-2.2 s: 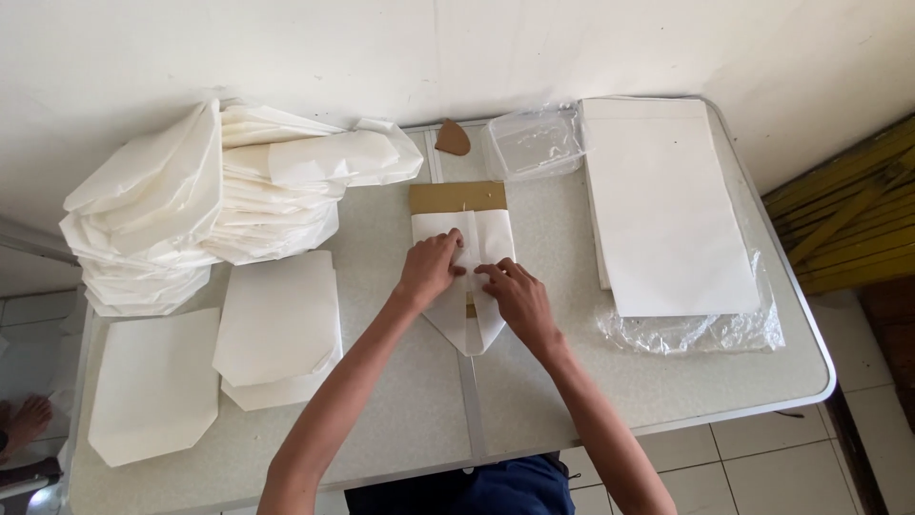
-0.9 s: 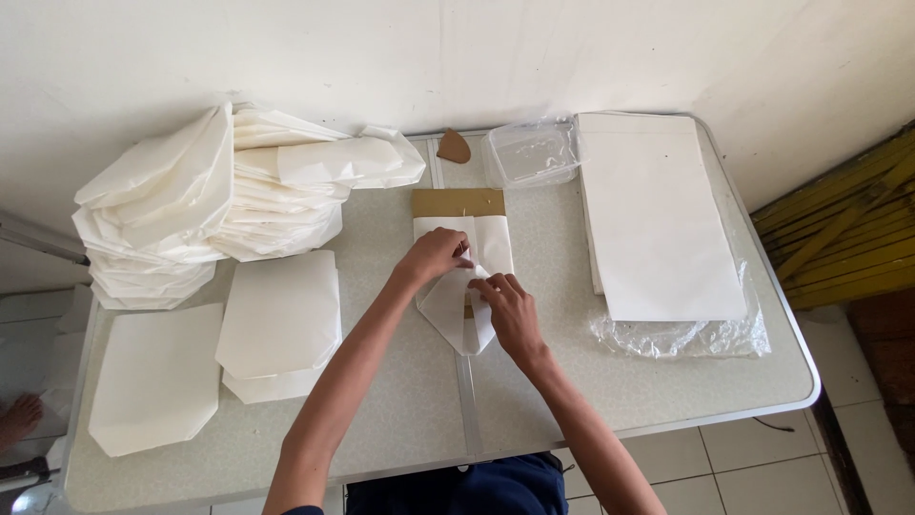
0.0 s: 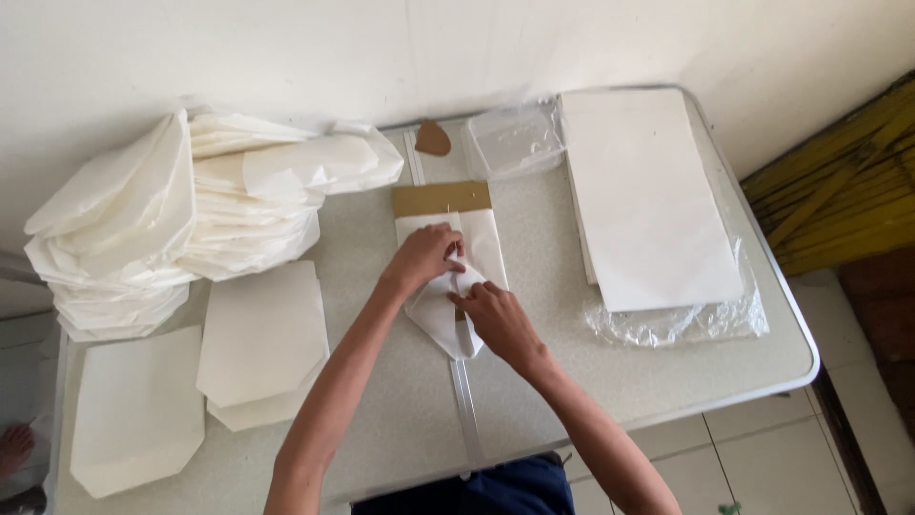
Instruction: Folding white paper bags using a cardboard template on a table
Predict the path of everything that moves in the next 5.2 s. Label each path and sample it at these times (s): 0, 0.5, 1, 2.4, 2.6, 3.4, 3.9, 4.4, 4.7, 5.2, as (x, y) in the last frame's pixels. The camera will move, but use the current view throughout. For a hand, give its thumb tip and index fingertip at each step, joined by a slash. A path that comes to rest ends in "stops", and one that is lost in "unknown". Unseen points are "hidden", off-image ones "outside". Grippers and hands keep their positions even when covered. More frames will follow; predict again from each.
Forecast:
left hand: (464, 273)/(456, 260) (467, 276)/(455, 257) (463, 277)/(463, 273) (450, 300)/(455, 290) (454, 302)/(458, 302) (450, 328)/(459, 313) (450, 346)/(450, 328) (457, 369)/(443, 334) (460, 350)/(437, 340) (457, 324)/(446, 322)
right hand: (474, 308)/(455, 300) (475, 303)/(455, 297) (479, 302)/(460, 301) (480, 301)/(476, 284) (479, 300)/(471, 296) (482, 301)/(474, 301) (480, 355)/(478, 331) (478, 354)/(480, 335) (473, 357)/(478, 332) (477, 329)/(478, 326)

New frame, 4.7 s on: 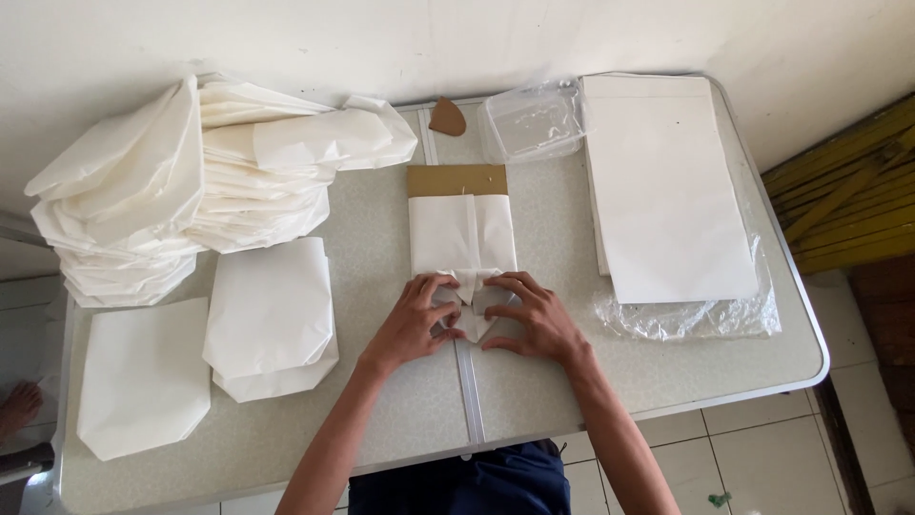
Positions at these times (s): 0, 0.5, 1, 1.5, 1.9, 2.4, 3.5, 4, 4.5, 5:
left hand: (468, 336)/(445, 324) (466, 309)/(455, 306) (458, 330)/(449, 309) (469, 304)/(458, 301) (467, 298)/(461, 295) (468, 298)/(456, 262) (462, 300)/(468, 293) (465, 311)/(461, 309) (471, 316)/(461, 311) (470, 309)/(472, 297)
right hand: (481, 343)/(487, 319) (486, 315)/(486, 313) (488, 310)/(487, 309) (482, 299)/(485, 293) (484, 294)/(484, 284) (480, 289)/(481, 287) (485, 292)/(481, 291) (483, 294)/(478, 301) (481, 306)/(491, 308) (485, 302)/(497, 311)

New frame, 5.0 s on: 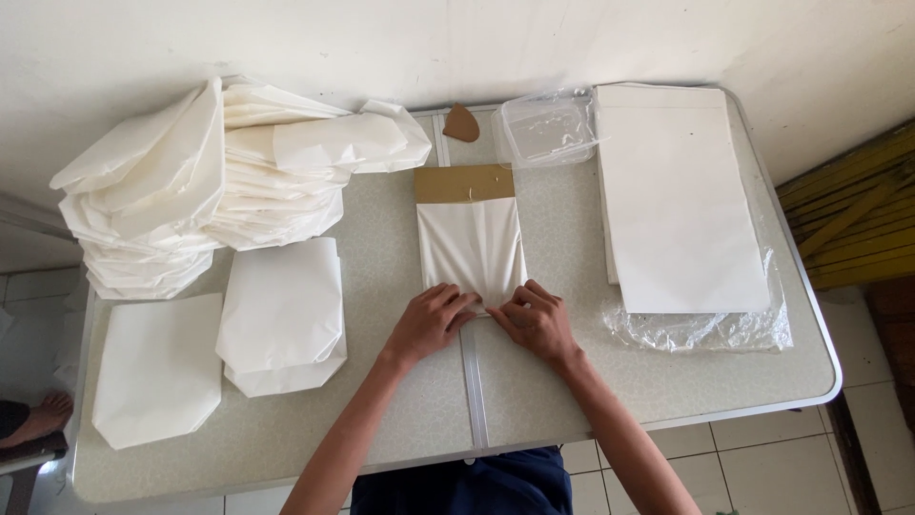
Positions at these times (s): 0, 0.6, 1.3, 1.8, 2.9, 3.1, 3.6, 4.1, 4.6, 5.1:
yellow-brown cardboard template: (469, 237) (465, 239) (456, 239) (470, 199) (459, 189) (460, 188) (456, 235) (467, 268) (468, 257) (451, 257)
folded white paper bag: (472, 257) (467, 258) (461, 259) (470, 228) (460, 217) (462, 217) (480, 241) (490, 261) (491, 254) (498, 251)
left hand: (476, 313)/(479, 301) (472, 318)/(414, 264) (465, 316)/(432, 268) (427, 269)/(426, 266) (453, 264)/(423, 246) (458, 267)/(427, 248) (377, 268)/(386, 248) (449, 262)/(417, 258) (410, 240)/(408, 259) (392, 245)/(389, 257)
right hand: (492, 306)/(504, 316) (506, 286)/(523, 261) (514, 296)/(523, 256) (516, 275)/(512, 257) (489, 274)/(501, 238) (479, 273)/(501, 229) (532, 256)/(530, 234) (544, 225)/(546, 213) (548, 224)/(555, 215) (557, 229)/(558, 223)

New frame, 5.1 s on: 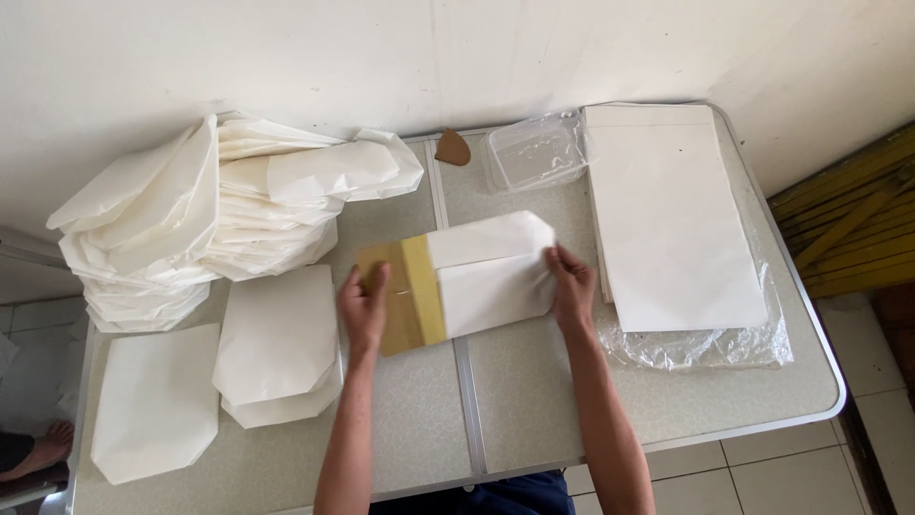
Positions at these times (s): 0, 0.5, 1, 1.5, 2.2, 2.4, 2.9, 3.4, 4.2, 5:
yellow-brown cardboard template: (443, 283) (384, 284) (430, 308) (450, 293) (450, 293) (450, 293) (450, 293) (452, 290) (459, 300) (468, 298)
folded white paper bag: (492, 273) (531, 255) (560, 196) (480, 222) (408, 255) (221, 368) (243, 375) (249, 367) stops
folded white paper bag: (276, 335) (276, 335) (276, 335) (276, 335) (231, 361) (239, 369) (224, 394) stops
left hand: (386, 272)/(384, 284) (328, 274)/(297, 264) (410, 241)/(401, 216) (466, 266)/(459, 251) (354, 353)/(329, 334) (354, 365)/(332, 343) (441, 354)/(431, 316) (487, 339)/(486, 301) (467, 337)/(475, 313) (459, 327)/(411, 276)
right hand: (548, 250)/(550, 244) (588, 241)/(590, 231) (602, 251)/(607, 244) (545, 263)/(545, 249) (471, 282)/(474, 272) (350, 356)/(324, 355) (274, 389)/(250, 396) (302, 410)/(283, 368) (592, 243)/(612, 223) (654, 234)/(650, 228)

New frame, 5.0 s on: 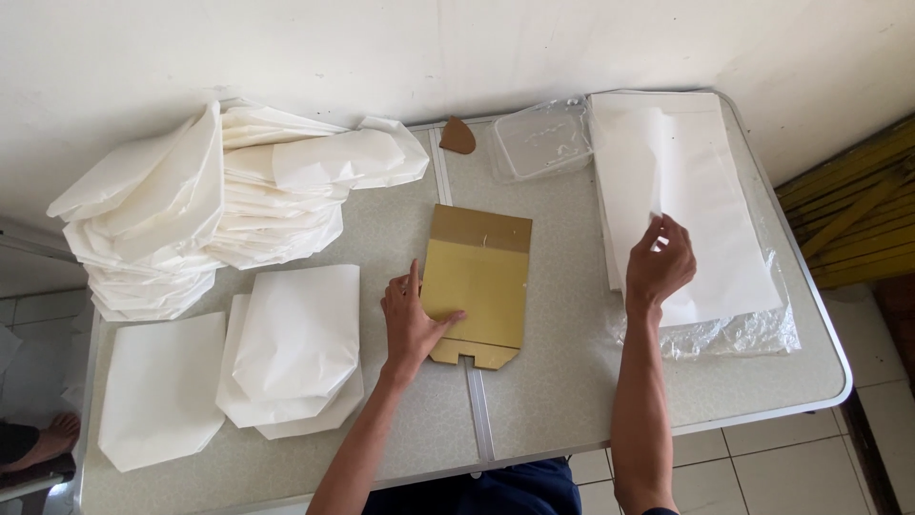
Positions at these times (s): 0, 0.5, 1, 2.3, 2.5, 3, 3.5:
yellow-brown cardboard template: (476, 285) (475, 289) (468, 286) (409, 282) (434, 243) (455, 261) (458, 274)
flat white paper sheet: (679, 210) (731, 187) (710, 188) (485, 274) (464, 280) (474, 283) (473, 289)
left hand: (466, 315)/(417, 264) (479, 305)/(424, 271) (466, 304)/(447, 292) (400, 291)/(380, 275) (421, 256)/(402, 249) (441, 264)/(424, 259) (430, 290)/(421, 255)
right hand: (662, 220)/(658, 215) (827, 176)/(808, 158) (627, 198)/(617, 189) (465, 347)/(457, 328) (466, 349)/(457, 337) (518, 271)/(516, 259) (505, 294)/(512, 277)

